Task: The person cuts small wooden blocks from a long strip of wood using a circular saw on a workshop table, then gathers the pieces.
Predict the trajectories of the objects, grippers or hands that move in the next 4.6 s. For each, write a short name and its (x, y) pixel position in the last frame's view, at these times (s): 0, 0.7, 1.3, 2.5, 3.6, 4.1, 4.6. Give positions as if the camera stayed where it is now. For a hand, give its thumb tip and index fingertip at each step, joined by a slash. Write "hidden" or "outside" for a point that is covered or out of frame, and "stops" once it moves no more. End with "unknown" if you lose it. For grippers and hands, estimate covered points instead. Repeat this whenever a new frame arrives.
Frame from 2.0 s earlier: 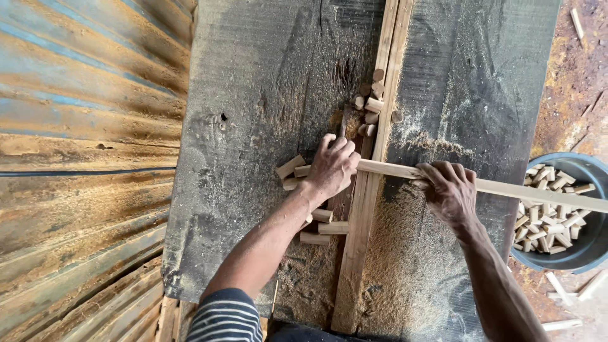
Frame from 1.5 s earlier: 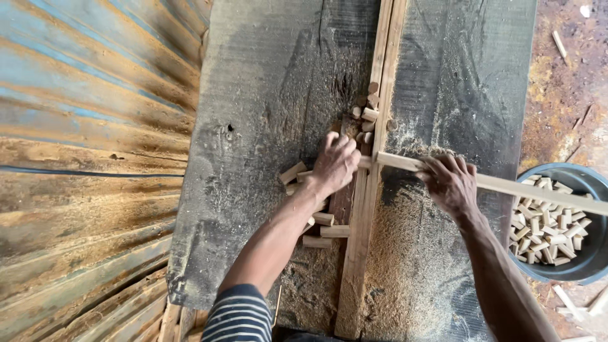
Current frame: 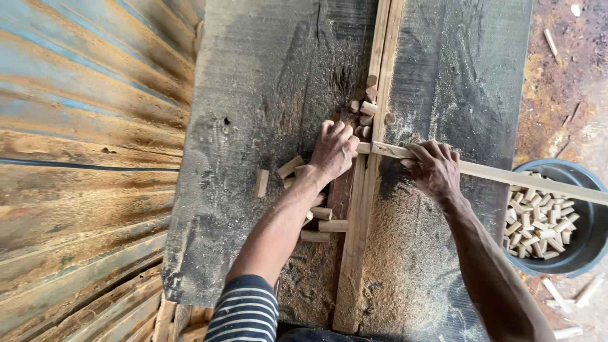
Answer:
long wooden strip: (489, 173) (457, 192) (466, 170) (461, 212) (446, 206) (465, 202) (455, 202)
small wooden block: (359, 147) (278, 194) stops
left hand: (355, 159)/(350, 150) (344, 184)/(344, 175) (348, 167)/(345, 159) (334, 245)/(336, 219) (302, 237)/(306, 223) (346, 196)/(349, 180) (357, 208)/(356, 183)
right hand: (408, 170)/(410, 154) (375, 192)/(378, 177) (405, 177)/(406, 161) (414, 214)/(416, 197) (375, 206)/(382, 190) (409, 208)/(409, 191) (429, 211)/(421, 194)

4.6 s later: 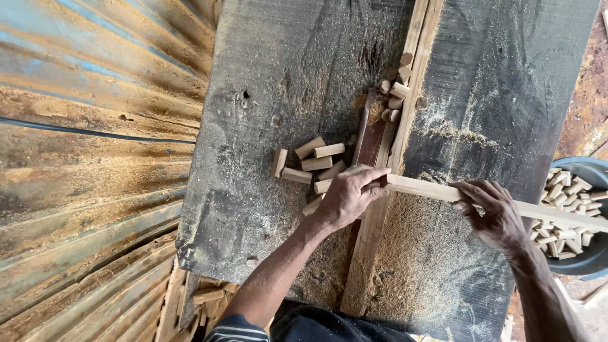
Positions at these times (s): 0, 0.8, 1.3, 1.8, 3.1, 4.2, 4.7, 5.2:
long wooden strip: (496, 202) (491, 184) (494, 169) (518, 163) (516, 166) (560, 210) (496, 199) (515, 194)
small wooden block: (351, 211) (351, 211) (351, 211) (351, 211) (351, 211) (351, 211) (370, 236) (369, 239)
small wooden block: hidden hidden hidden hidden hidden (382, 157) (357, 218) (351, 220)
left hand: (387, 198)/(388, 172) (380, 167)/(381, 157) (382, 158)/(384, 148) (394, 143)/(394, 131) (385, 154)/(383, 140) (386, 176)/(383, 165) (380, 211)/(374, 202) (379, 174)/(378, 163)
right hand: (461, 207)/(455, 189) (444, 184)/(440, 168) (447, 173)/(443, 155) (448, 161)/(452, 144) (450, 171)/(452, 155) (465, 190)/(468, 170) (415, 191)/(419, 174) (447, 192)/(449, 173)

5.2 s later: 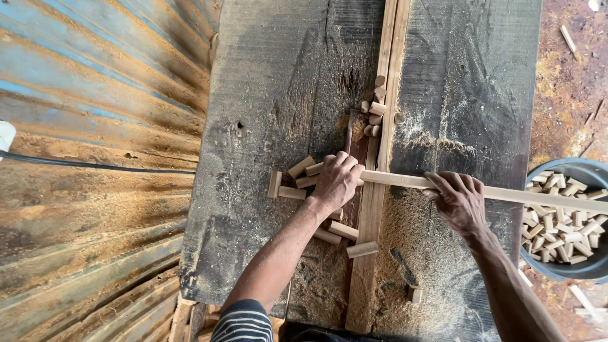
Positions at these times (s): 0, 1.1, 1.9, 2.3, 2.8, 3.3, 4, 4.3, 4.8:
long wooden strip: (485, 192) (477, 191) (481, 168) (497, 164) (493, 201) (478, 189) (490, 159) (498, 189) (482, 183)
small wooden block: hidden (360, 216) (358, 234) stops
small wooden block: hidden hidden hidden (371, 149) (358, 216) stops
small wooden block: hidden hidden hidden hidden hidden hidden hidden (366, 181) (363, 208)
left hand: (362, 187)/(359, 176) (367, 222)/(358, 207) (363, 172)/(360, 161) (368, 163)/(367, 151) (359, 218)/(354, 213) (360, 182)/(361, 169) (366, 160)/(363, 149) (363, 192)/(358, 187) (362, 179)/(362, 167)
right hand: (426, 198)/(425, 179) (406, 198)/(408, 181) (419, 179)/(420, 163) (422, 172)/(425, 157) (421, 199)/(426, 183) (394, 189)/(396, 172) (424, 166)/(425, 151) (426, 190)/(429, 173) (394, 186)/(397, 170)

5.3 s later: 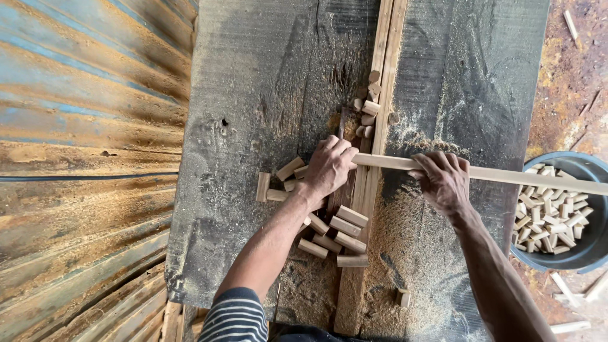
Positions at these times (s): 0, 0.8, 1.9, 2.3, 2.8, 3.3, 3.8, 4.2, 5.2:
long wooden strip: (480, 173) (467, 195) (497, 187) (470, 196) (476, 189) (499, 174) (468, 195) (475, 191) (470, 197)
small wooden block: hidden (346, 234) (344, 250) stops
small wooden block: hidden hidden (357, 171) (350, 223) (348, 228) stops
small wooden block: hidden hidden hidden hidden hidden (364, 172) (340, 237) stops
left hand: (356, 169)/(355, 158) (357, 213)/(351, 201) (354, 175)/(353, 166) (352, 210)/(352, 200) (352, 182)/(352, 170) (356, 165)/(357, 154) (356, 196)/(354, 186) (354, 185)/(353, 172) (355, 203)/(347, 201)
right hand: (415, 179)/(415, 163) (386, 193)/(388, 178) (417, 184)/(422, 167) (389, 193)/(392, 179) (413, 193)/(413, 177) (420, 172)/(422, 154) (385, 193)/(387, 177) (410, 193)/(412, 176) (389, 193)/(392, 179)

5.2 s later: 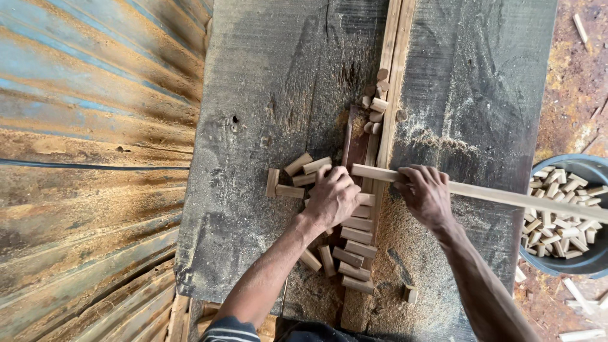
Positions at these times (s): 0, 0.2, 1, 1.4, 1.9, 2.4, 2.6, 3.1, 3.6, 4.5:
long wooden strip: (480, 193) (483, 188) (501, 170) (483, 200) (465, 186) (471, 164) (486, 177) (443, 189) (443, 186) (475, 187)
small wooden block: (362, 199) (354, 228) stops
small wooden block: hidden hidden (370, 145) (361, 206) (356, 215) stops
small wooden block: hidden hidden hidden hidden hidden hidden (371, 152) (360, 204) stops
left hand: (364, 198)/(357, 196) (366, 183)/(364, 171) (371, 156)/(368, 147) (367, 211)/(357, 206) (363, 181)/(361, 170) (367, 159)/(366, 148) (367, 165)/(365, 156) (364, 207)/(356, 202) (361, 184)/(361, 171) (365, 170)/(364, 161)
right hand: (398, 190)/(402, 176) (391, 188)/(395, 173) (427, 168)/(431, 152) (409, 196)/(415, 182) (410, 190)/(413, 175) (423, 170)/(425, 154) (426, 177)/(431, 161) (390, 193)/(392, 178) (414, 192)/(414, 175) (431, 186)/(436, 171)

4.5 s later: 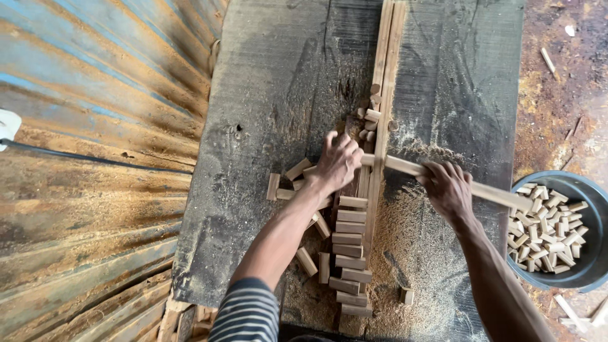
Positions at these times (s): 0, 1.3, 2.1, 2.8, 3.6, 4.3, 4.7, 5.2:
long wooden strip: (459, 183) (417, 162) (408, 185) (402, 171) (415, 180) (387, 179) (383, 155) (416, 179)
small wooden block: (364, 159) (271, 203) stops
left hand: (360, 168)/(358, 160) (359, 166)/(356, 156) (309, 201)/(305, 193) (357, 176)/(354, 166) (351, 185)/(349, 179) (354, 184)/(353, 175) (358, 164)/(355, 156) (329, 194)/(328, 184)
right hand: (419, 184)/(424, 171) (413, 173)/(414, 160) (392, 195)/(395, 182) (406, 183)/(406, 168) (416, 193)/(420, 182) (396, 190)/(396, 176) (399, 171)/(399, 155) (416, 199)/(428, 181)

